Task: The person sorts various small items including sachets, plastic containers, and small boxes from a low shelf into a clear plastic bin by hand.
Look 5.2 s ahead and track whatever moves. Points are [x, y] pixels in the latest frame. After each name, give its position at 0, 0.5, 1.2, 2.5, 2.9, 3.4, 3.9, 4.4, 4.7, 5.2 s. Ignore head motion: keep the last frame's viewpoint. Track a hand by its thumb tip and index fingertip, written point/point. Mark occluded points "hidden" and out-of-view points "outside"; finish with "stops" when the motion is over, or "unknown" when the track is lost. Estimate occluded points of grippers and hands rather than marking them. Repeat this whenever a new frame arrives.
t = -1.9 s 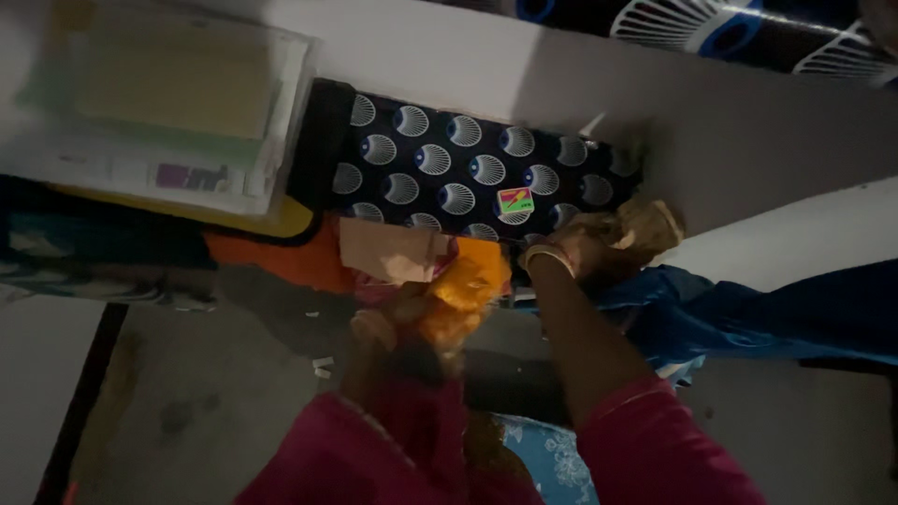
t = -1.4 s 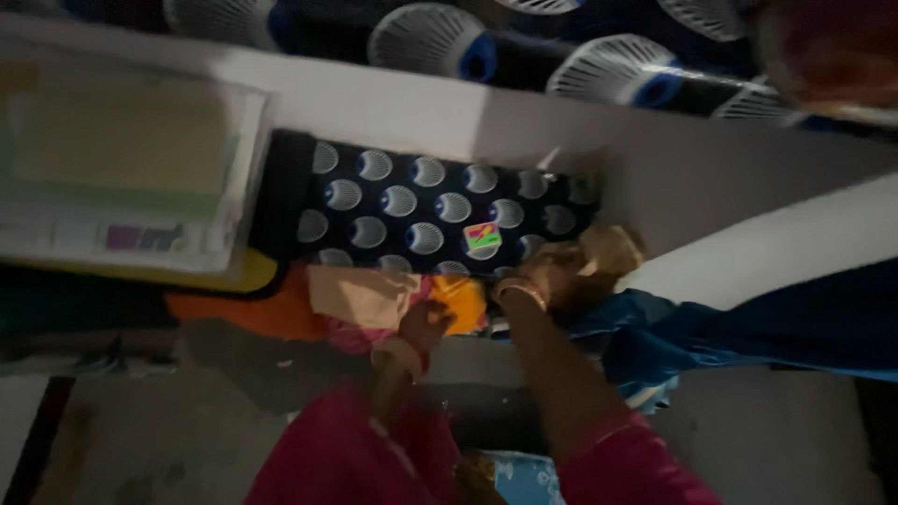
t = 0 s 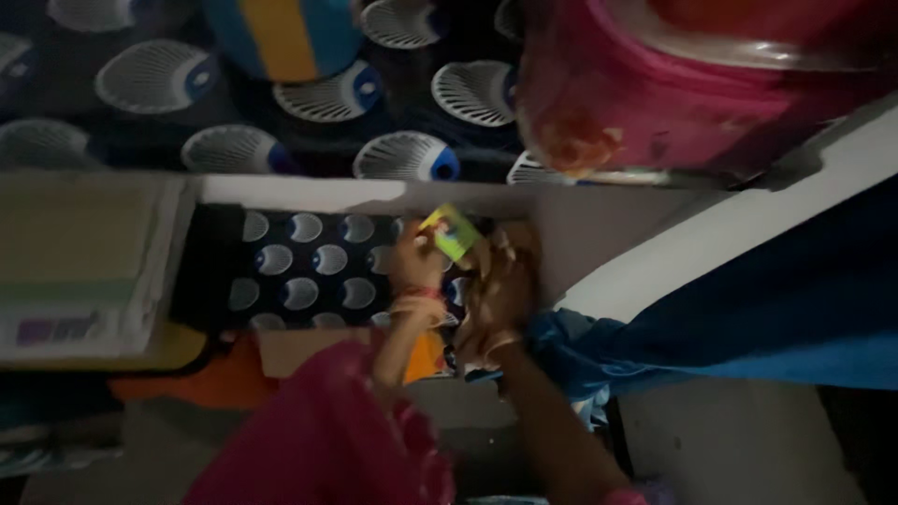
tan dusting cloth: [498, 288] [464, 291] [294, 276] [464, 304] [275, 227] [225, 313] [180, 317] [142, 394] [65, 456] [52, 502]
yellow-green picture packet: [450, 233] [272, 288] [291, 287] [265, 325] [237, 361] [233, 354] [135, 350] outside outside outside
left hand: [434, 234]/[429, 228] [240, 289]/[238, 288] [255, 287]/[258, 284] [225, 330]/[239, 329] [192, 376]/[208, 368] [194, 364]/[206, 360] [185, 338]/[172, 335] outside outside outside
right hand: [477, 274]/[501, 237] [457, 256]/[466, 216] [282, 248]/[284, 212] [436, 268]/[463, 227] [253, 258]/[261, 212] [232, 357]/[210, 332] [198, 378]/[164, 337] [162, 370]/[123, 316] [68, 431]/[33, 361] [31, 454]/[15, 362]

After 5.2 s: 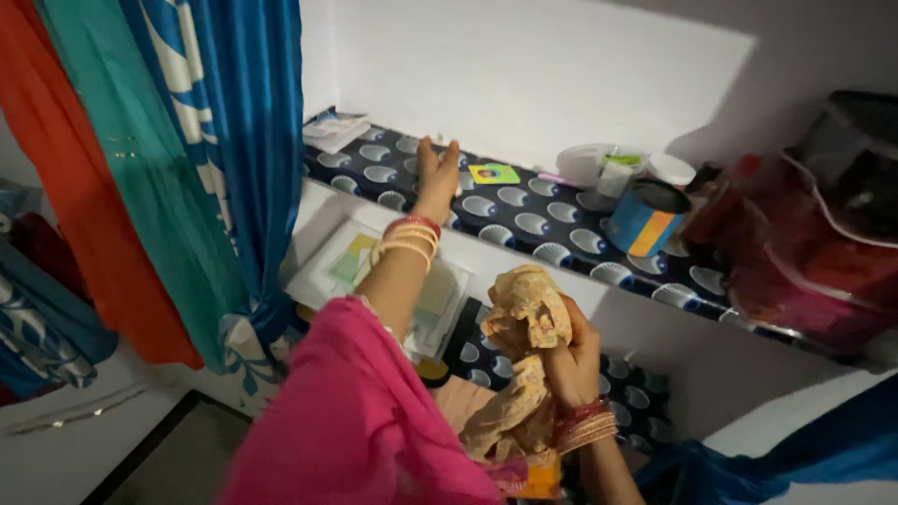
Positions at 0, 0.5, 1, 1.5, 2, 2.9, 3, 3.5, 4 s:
tan dusting cloth: [523, 344] [516, 363] [499, 383] [461, 393] [440, 312] [349, 269] [353, 276] [454, 301] [490, 296]
clear plastic document folder: [368, 281] [368, 281] [368, 281] [368, 281] [380, 272] [414, 278] [416, 276] [385, 277] [417, 263]
left hand: [455, 147]/[431, 134] [481, 178]/[467, 146] [414, 304]/[397, 287] [390, 332]/[386, 340] [378, 312]/[369, 311] [371, 336]/[370, 336] [371, 336]/[369, 338] [381, 303]/[374, 313] [451, 277]/[448, 270]
right hand: [542, 318]/[538, 291] [536, 334]/[529, 316] [515, 350]/[510, 328] [484, 348]/[496, 344] [448, 270]/[460, 262] [343, 301]/[328, 272] [351, 311]/[335, 285] [450, 315]/[454, 296] [491, 327]/[479, 289]

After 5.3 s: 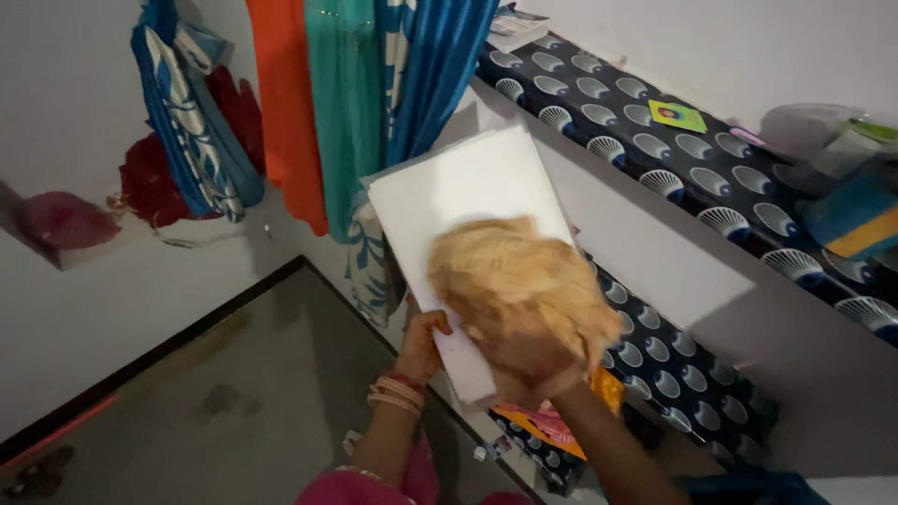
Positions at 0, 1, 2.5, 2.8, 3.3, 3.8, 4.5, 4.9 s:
tan dusting cloth: [519, 281] [531, 308] [756, 496] [730, 467] [679, 415] [624, 336] [629, 366] [662, 295]
clear plastic document folder: [470, 238] [525, 273] [684, 394] [690, 391] [715, 380] stops
purple-blue pen: hidden hidden hidden hidden hidden hidden [569, 244] [614, 212]
left hand: [448, 325]/[448, 315] [475, 343]/[484, 319] [693, 465]/[685, 473] [678, 441]/[657, 455] [601, 345]/[593, 375] [532, 274]/[520, 265] [527, 267]/[525, 260] [607, 269]/[603, 266]
right hand: [464, 327]/[455, 284] [547, 378]/[548, 333] outside/[794, 490] [755, 472]/[760, 451] [724, 411]/[703, 393] [659, 325]/[655, 311] [667, 355]/[658, 340] [620, 335]/[653, 292]

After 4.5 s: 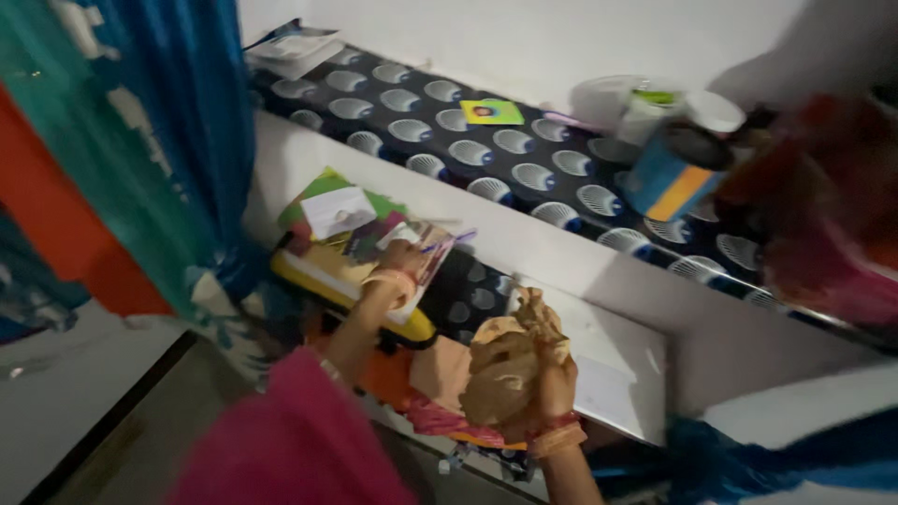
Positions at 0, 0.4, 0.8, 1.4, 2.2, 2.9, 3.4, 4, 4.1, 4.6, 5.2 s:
tan dusting cloth: [512, 362] [512, 289] [568, 264] [588, 269] [582, 269] [501, 322] [525, 346] [524, 347] stops
purple-blue pen: [446, 243] [461, 210] [495, 129] [563, 101] [554, 118] stops
left hand: [412, 278]/[409, 271] [463, 273]/[461, 270] [435, 94]/[442, 107] [533, 80]/[524, 73] [536, 33]/[543, 60] [341, 235]/[337, 237] [341, 241]/[335, 237] [432, 278]/[431, 274] [459, 293]/[459, 293] [459, 269]/[449, 270] [368, 234]/[366, 224]
right hand: [541, 340]/[532, 326] [486, 341]/[503, 289] [590, 288]/[613, 246] [607, 269]/[624, 235] [598, 269]/[615, 232] [530, 308]/[543, 285] [519, 336]/[544, 316] [519, 342]/[543, 318] stops

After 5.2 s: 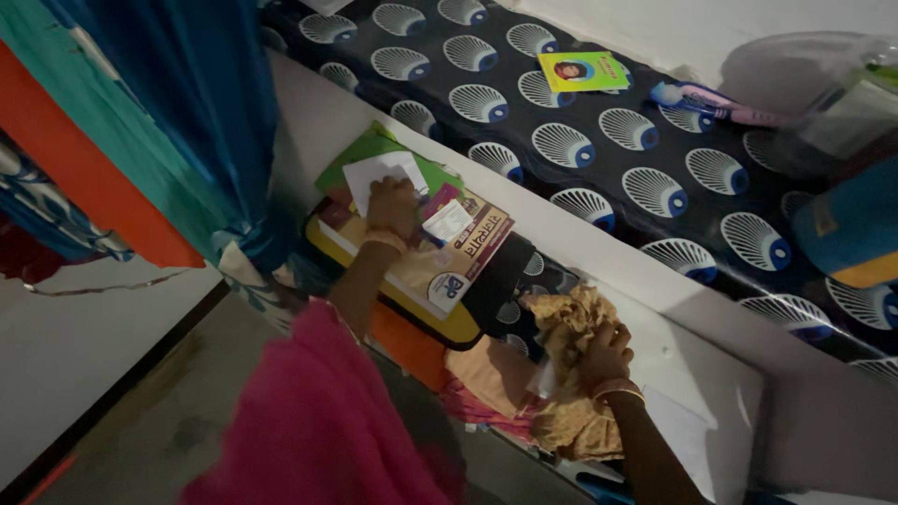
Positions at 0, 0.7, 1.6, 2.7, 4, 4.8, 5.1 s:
tan dusting cloth: [575, 362] [572, 362] [575, 366] [590, 354] outside stops
white paper and small card bundle: [384, 180] [384, 191] [389, 183] [495, 321] outside outside outside
left hand: [410, 213]/[409, 201] [448, 225]/[446, 213] [381, 195]/[363, 188] [467, 293]/[465, 283] outside outside outside
right hand: [569, 350]/[602, 321] [579, 350]/[602, 319] [576, 359]/[590, 335] [601, 322]/[627, 310] outside outside outside

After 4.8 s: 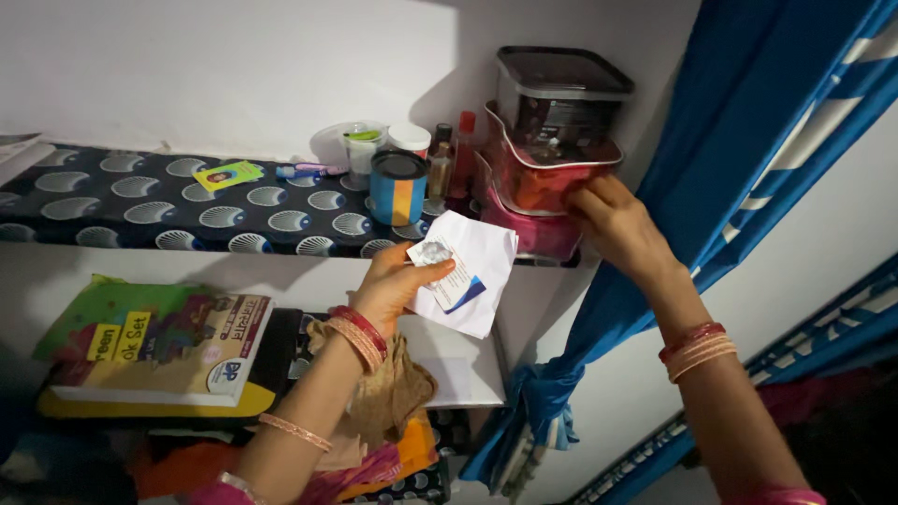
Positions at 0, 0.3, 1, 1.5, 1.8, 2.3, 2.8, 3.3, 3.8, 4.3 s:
tan dusting cloth: [382, 390] [382, 390] [382, 390] [382, 390] [382, 390] [382, 390] [382, 390] [382, 390] [365, 377] [395, 360]
white paper and small card bundle: [462, 274] [474, 278] [521, 285] [573, 251] [572, 230] hidden hidden hidden hidden hidden
red pouch with white trim: [550, 175] [547, 178] [538, 176] [531, 155] [531, 148] [525, 150] [526, 163] [528, 182] hidden hidden
dark lidded plastic container: [561, 98] [561, 98] [561, 98] [551, 87] [552, 81] [550, 82] [554, 96] [559, 108] hidden hidden
left hand: [449, 265]/[452, 254] [461, 267]/[465, 253] [507, 275]/[510, 269] [557, 243]/[546, 208] [557, 219]/[545, 199] [560, 197]/[537, 180] [557, 210]/[522, 170] [449, 260]/[442, 245] [269, 340]/[256, 333] [180, 343]/[181, 341]
right hand: [580, 218]/[570, 202] [576, 232]/[556, 213] [567, 227]/[552, 207] [567, 197]/[565, 176] [569, 191]/[570, 167] [565, 188]/[570, 166] [562, 203]/[566, 179] [555, 218]/[553, 193] [333, 356]/[316, 333] [374, 375]/[367, 341]

